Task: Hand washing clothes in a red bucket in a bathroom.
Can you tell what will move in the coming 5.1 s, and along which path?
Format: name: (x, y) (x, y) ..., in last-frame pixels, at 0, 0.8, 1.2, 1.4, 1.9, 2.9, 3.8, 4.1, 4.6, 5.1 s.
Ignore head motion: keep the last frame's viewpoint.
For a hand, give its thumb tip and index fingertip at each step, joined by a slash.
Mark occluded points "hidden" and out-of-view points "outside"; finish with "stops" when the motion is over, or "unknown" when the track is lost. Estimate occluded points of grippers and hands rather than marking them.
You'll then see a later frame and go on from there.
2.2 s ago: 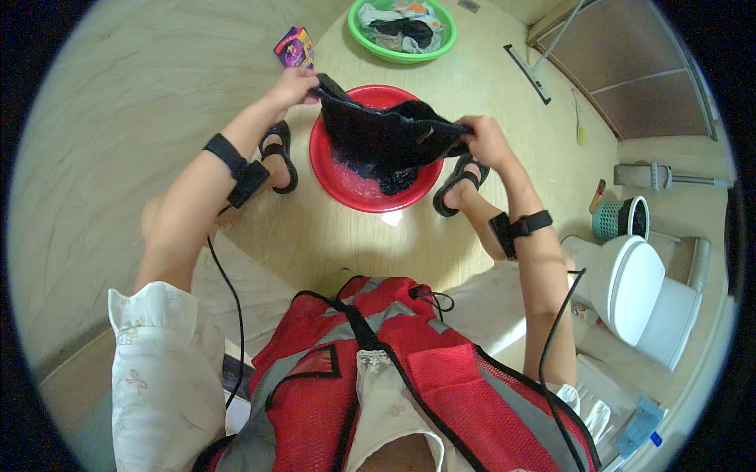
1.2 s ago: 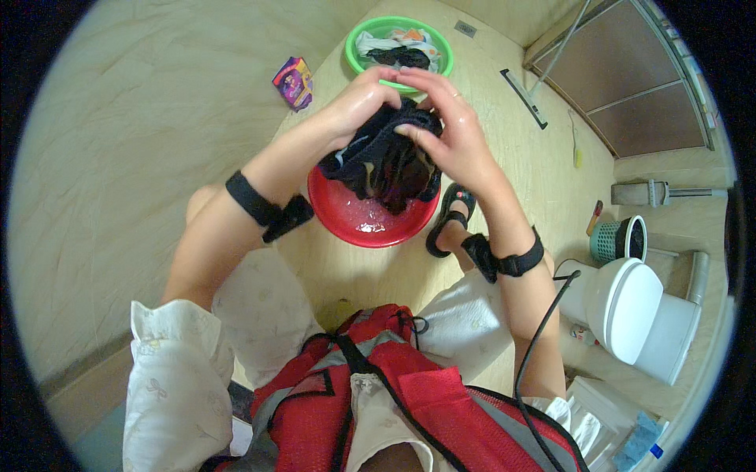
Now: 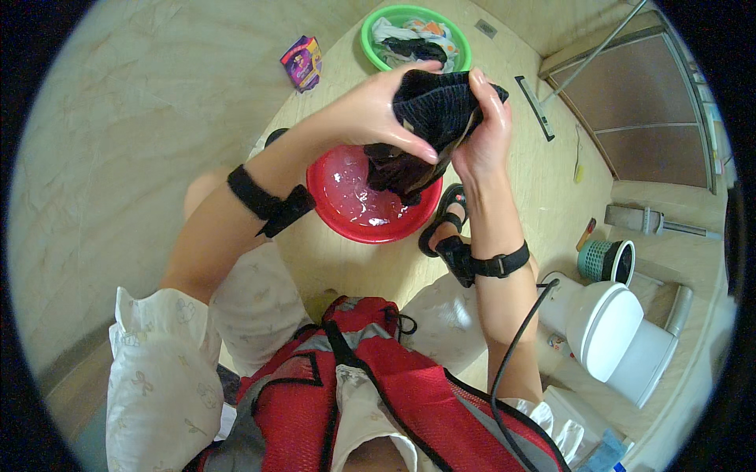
black shorts with tan stripe: (423, 130) (382, 166) (372, 191) (369, 192) (378, 135) (396, 136) (408, 93) (407, 72) (388, 122) (409, 113)
left hand: (428, 159)/(438, 70) (434, 140)/(442, 117) (410, 182)/(417, 168) (405, 181)/(404, 163) (402, 98)/(398, 99) (433, 100)/(435, 87) (416, 73)/(419, 76) (442, 69)/(439, 59) (428, 69)/(421, 64) (421, 171)/(431, 139)
right hand: (473, 72)/(462, 77) (419, 138)/(384, 103) (420, 143)/(419, 128) (417, 147)/(421, 139) (386, 174)/(433, 108) (388, 143)/(388, 117) (395, 104)/(453, 72) (398, 87)/(417, 74) (373, 90)/(382, 76) (394, 105)/(403, 88)

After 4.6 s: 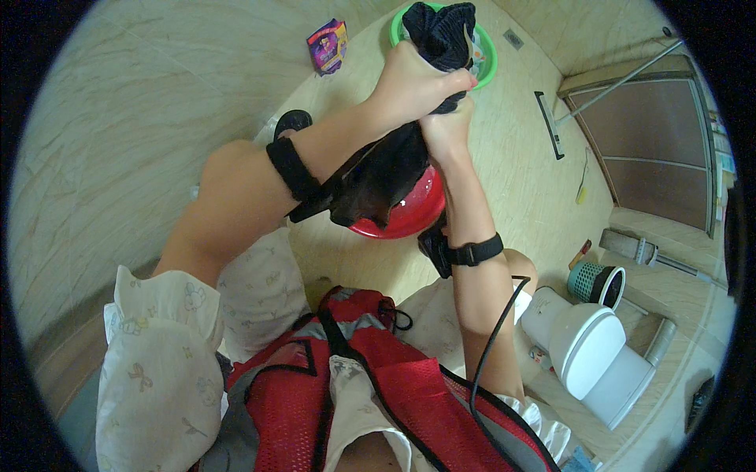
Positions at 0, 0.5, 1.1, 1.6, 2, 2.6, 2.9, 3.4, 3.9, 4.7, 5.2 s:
black shorts with tan stripe: (419, 124) (442, 117) (420, 87) (396, 59) (377, 62) (415, 55) (444, 58) (424, 66) (388, 45) (402, 54) (406, 58)
left hand: (470, 79)/(462, 71) (444, 178)/(456, 146) (466, 128)/(462, 108) (450, 88)/(446, 82) (451, 78)/(456, 67) (476, 93)/(458, 95) (461, 129)/(454, 81) (441, 161)/(451, 133) (436, 70)/(437, 75) (461, 82)/(449, 86) (467, 103)/(457, 103)
right hand: (409, 88)/(419, 75) (429, 108)/(440, 91) (428, 93)/(464, 58) (411, 151)/(478, 82) (408, 95)/(455, 69) (417, 104)/(421, 84) (430, 99)/(438, 93) (423, 105)/(436, 89) (378, 148)/(450, 81) (420, 96)/(426, 90) (411, 126)/(408, 102)

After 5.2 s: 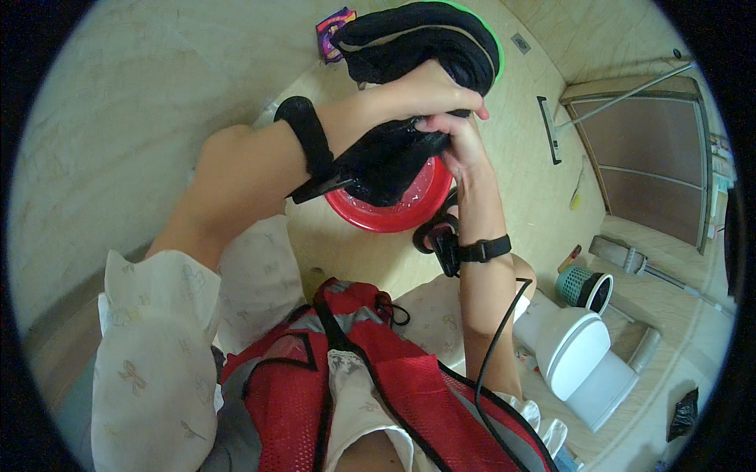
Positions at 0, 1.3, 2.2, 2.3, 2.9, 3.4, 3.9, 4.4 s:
black shorts with tan stripe: (425, 57) (426, 58) (447, 74) (452, 78) (442, 60) (440, 80) (445, 80) (395, 83)
left hand: (482, 107)/(470, 106) (488, 93)/(500, 95) (481, 118)/(476, 130) (483, 122)/(477, 123) (486, 104)/(479, 115) (449, 68)/(462, 69) (439, 56)/(466, 63) (446, 86)/(459, 88)
right hand: (424, 124)/(423, 100) (442, 103)/(456, 95) (415, 157)/(416, 129) (416, 157)/(416, 129) (395, 148)/(401, 129) (493, 113)/(500, 102) (444, 126)/(485, 103) (423, 127)/(481, 100)

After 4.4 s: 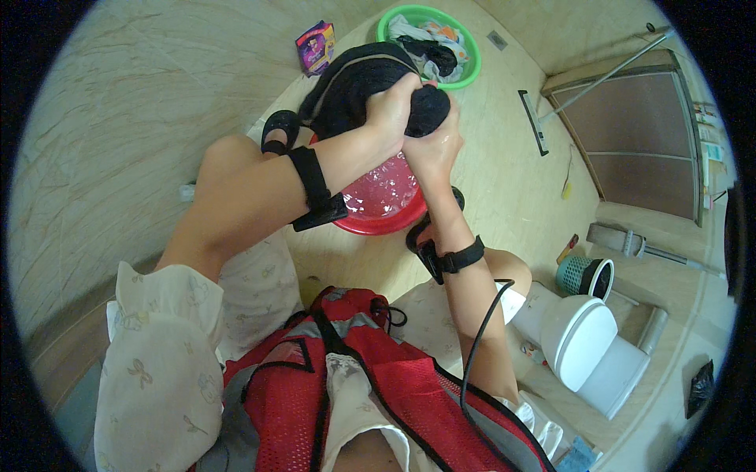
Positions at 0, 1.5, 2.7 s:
black shorts with tan stripe: (369, 85) (373, 80) (390, 77)
left hand: (417, 83)/(430, 83) (430, 93)/(428, 104) (441, 109)/(428, 118)
right hand: (399, 124)/(453, 93) (395, 127)/(428, 110) (386, 152)/(387, 128)

